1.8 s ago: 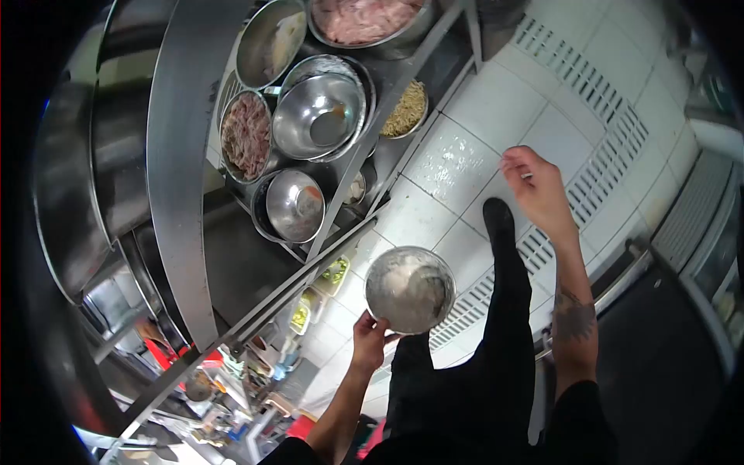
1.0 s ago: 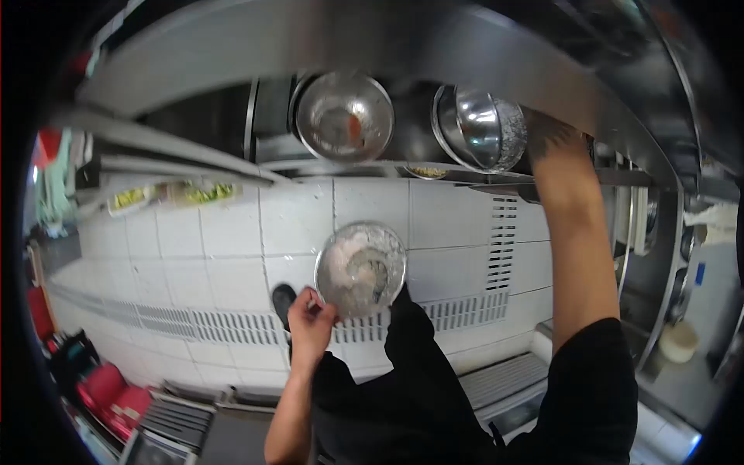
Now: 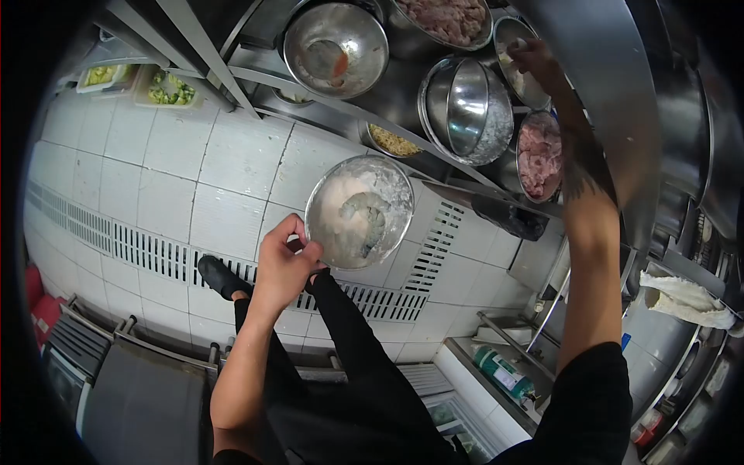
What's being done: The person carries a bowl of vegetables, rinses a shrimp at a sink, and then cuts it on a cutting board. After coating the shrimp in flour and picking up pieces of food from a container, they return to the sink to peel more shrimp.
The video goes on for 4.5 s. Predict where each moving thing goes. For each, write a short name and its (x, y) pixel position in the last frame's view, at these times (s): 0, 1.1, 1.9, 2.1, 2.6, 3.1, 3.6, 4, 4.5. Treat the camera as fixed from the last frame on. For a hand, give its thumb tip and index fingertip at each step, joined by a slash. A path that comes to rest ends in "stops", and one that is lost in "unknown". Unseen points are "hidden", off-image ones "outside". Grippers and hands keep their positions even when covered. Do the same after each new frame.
small steel mixing bowl of shrimp: (359, 212) (394, 217) (386, 216) (380, 215) (376, 204) (386, 205) (295, 218) (100, 177) (75, 114)
white piece of raw seafood: (511, 58) (411, 224) hidden hidden hidden hidden hidden hidden hidden
pale yellowish seafood slice: hidden hidden hidden (509, 68) (535, 56) (553, 80) (286, 233) hidden hidden
left hand: (317, 243)/(309, 245) (364, 236)/(353, 238) (350, 235)/(348, 233) (347, 234)/(337, 236) (344, 225)/(334, 227) (357, 219)/(348, 225) (271, 246)/(274, 240) (95, 210)/(96, 206) (65, 143)/(69, 137)
right hand: (508, 49)/(503, 52) (411, 232)/(406, 214) (485, 43)/(489, 36) (493, 41)/(495, 43) (542, 51)/(546, 44) (561, 90)/(562, 85) (285, 234)/(280, 218) unknown

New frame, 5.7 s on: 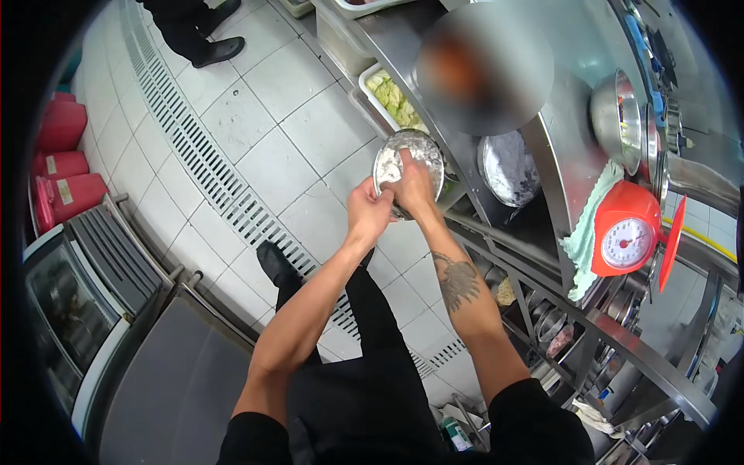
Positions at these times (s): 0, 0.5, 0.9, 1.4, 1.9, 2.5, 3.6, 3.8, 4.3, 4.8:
small steel mixing bowl of shrimp: (408, 169) (427, 170) (435, 173) (456, 171) (466, 175) (468, 178) (461, 175) (452, 171) (438, 178) (452, 191)
left hand: (391, 188)/(394, 182) (403, 184)/(409, 177) (415, 184)/(420, 177) (425, 180)/(431, 170) (443, 182)/(448, 175) (442, 192)/(448, 184) (438, 187)/(443, 179) (426, 186)/(431, 177) (420, 192)/(425, 184) (432, 203)/(436, 192)
right hand: (389, 180)/(403, 147) (421, 186)/(430, 153) (452, 180)/(459, 155) (505, 157)/(512, 148) (482, 186)/(489, 154) (441, 181)/(458, 152) (489, 173)/(485, 158) (495, 170)/(492, 159) (497, 155)/(504, 149) (494, 190)/(498, 174)

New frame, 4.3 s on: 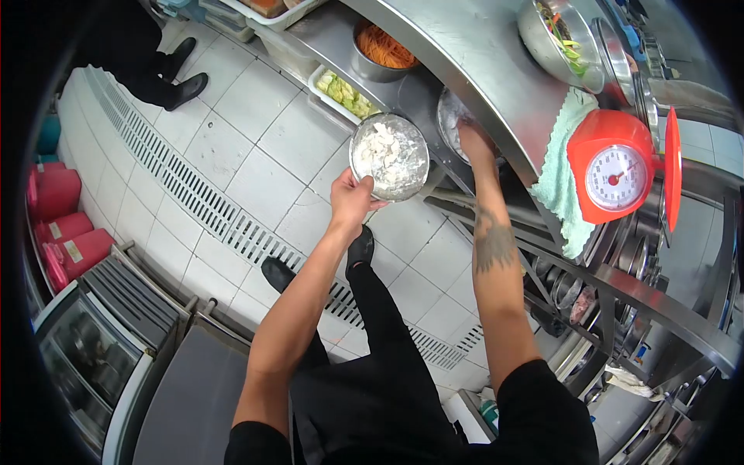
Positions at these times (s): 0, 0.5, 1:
small steel mixing bowl of shrimp: (388, 157) (405, 166) (513, 315)
left hand: (371, 175)/(377, 166) (386, 183)/(390, 171) (489, 324)/(496, 312)
right hand: (455, 119)/(463, 111) (455, 155)/(457, 138) (527, 327)/(545, 308)

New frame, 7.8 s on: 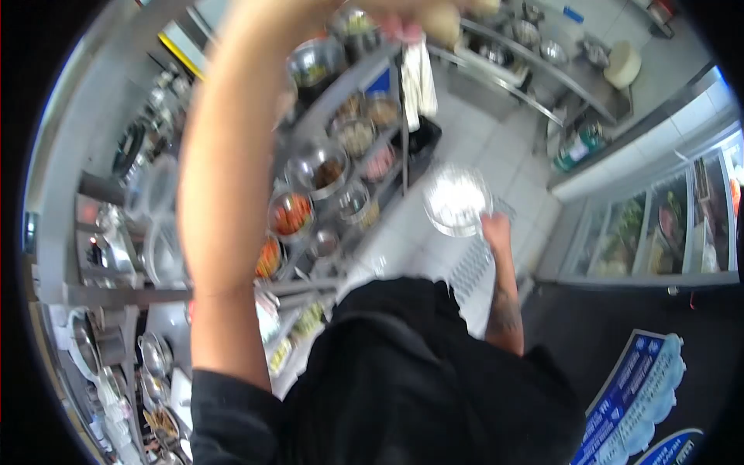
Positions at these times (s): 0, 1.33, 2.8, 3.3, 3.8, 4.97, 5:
small steel mixing bowl of shrimp: (457, 200) (311, 356) (157, 345) stops
handful of beige food pieces: (448, 20) (293, 378) (165, 324) stops
left hand: (456, 59)/(433, 48) (279, 386)/(279, 388) unknown
right hand: (480, 210)/(483, 220) (335, 356)/(338, 355) unknown

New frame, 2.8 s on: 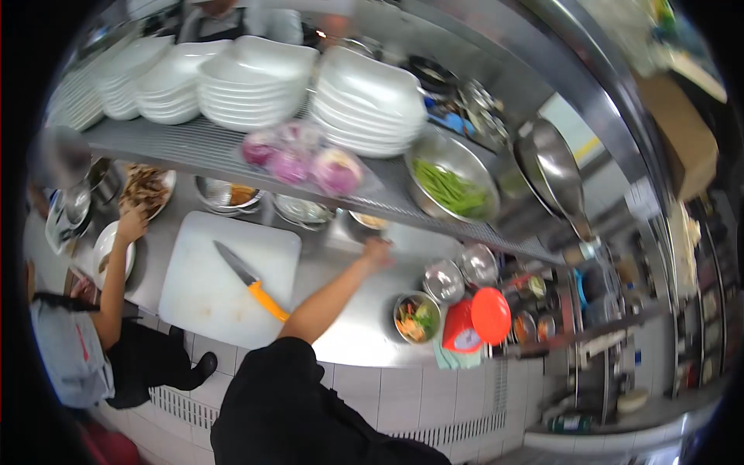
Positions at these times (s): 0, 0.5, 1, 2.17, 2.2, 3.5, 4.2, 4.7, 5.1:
small steel mixing bowl of shrimp: (369, 221) (369, 221) (365, 215) (403, 230) (403, 230) hidden hidden hidden hidden

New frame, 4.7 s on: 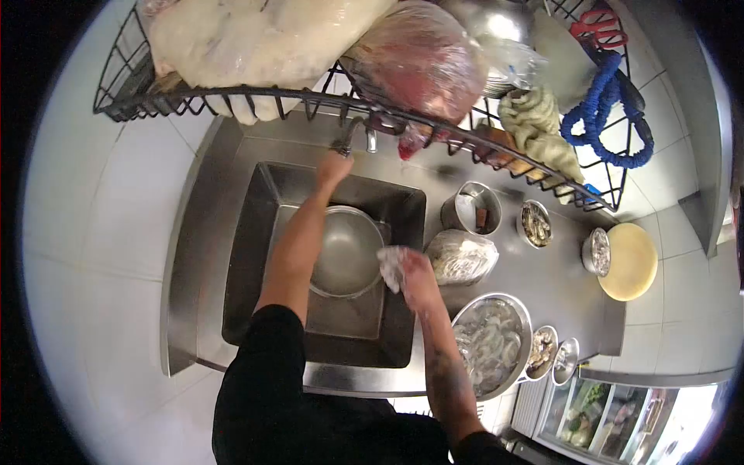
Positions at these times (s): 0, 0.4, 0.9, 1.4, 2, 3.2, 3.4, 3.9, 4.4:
left hand: (347, 157)/(339, 157) (347, 178)/(368, 186) (367, 199)/(375, 201) (364, 203)/(371, 206) (357, 200)/(369, 207) (369, 193)/(382, 196) (361, 190)/(378, 193) (354, 188)/(373, 197) (342, 158)/(344, 155)
right hand: (395, 251)/(384, 253) (363, 199)/(367, 197) (351, 208)/(355, 201) (357, 222)/(359, 208) (361, 198)/(356, 194) (367, 199)/(365, 200) (363, 195)/(360, 196) (353, 205)/(356, 207) (373, 224)/(378, 202)

